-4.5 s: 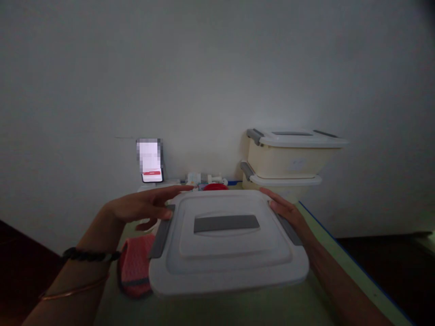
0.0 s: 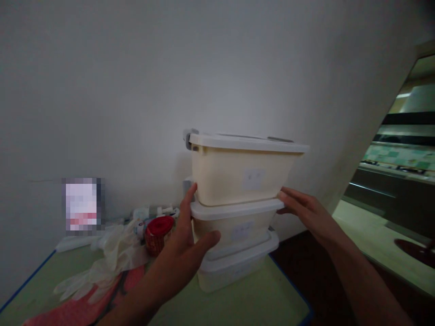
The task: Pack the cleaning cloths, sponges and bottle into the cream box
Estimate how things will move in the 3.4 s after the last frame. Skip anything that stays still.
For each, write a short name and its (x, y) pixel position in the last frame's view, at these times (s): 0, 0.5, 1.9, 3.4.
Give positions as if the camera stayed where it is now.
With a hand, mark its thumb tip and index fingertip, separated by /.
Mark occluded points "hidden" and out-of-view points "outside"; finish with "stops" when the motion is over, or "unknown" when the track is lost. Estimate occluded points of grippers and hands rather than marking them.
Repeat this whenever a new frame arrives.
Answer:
cream storage box with white lid: (237, 266) (240, 269) (217, 213) (203, 211)
cream storage box with white lid: (235, 228) (241, 229) (219, 186) (209, 185)
cream storage box with white lid: (243, 169) (244, 172) (222, 153) (214, 155)
left hand: (215, 231)/(194, 186) (219, 239)/(195, 207) (205, 196)/(193, 184) (145, 225)/(152, 214)
right hand: (279, 193)/(270, 188) (291, 204)/(282, 188) (234, 189)/(236, 184) (178, 207)/(176, 201)

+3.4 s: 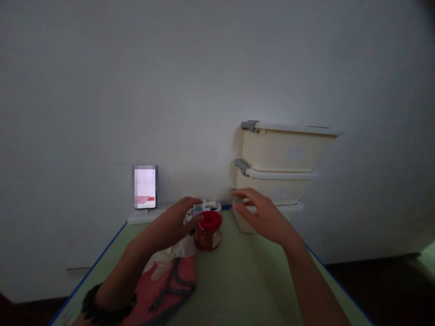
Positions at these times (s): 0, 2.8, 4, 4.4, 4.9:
cream storage box with white lid: (285, 148) (242, 208) (224, 242) (224, 263) (225, 269)
left hand: (201, 217)/(204, 207) (161, 169)/(183, 168) (176, 205)/(182, 185) (194, 224)/(189, 203) (199, 224)/(199, 215)
right hand: (235, 205)/(230, 197) (316, 162)/(276, 165) (270, 207)/(262, 205) (260, 216)/(260, 217) (253, 227)/(254, 228)

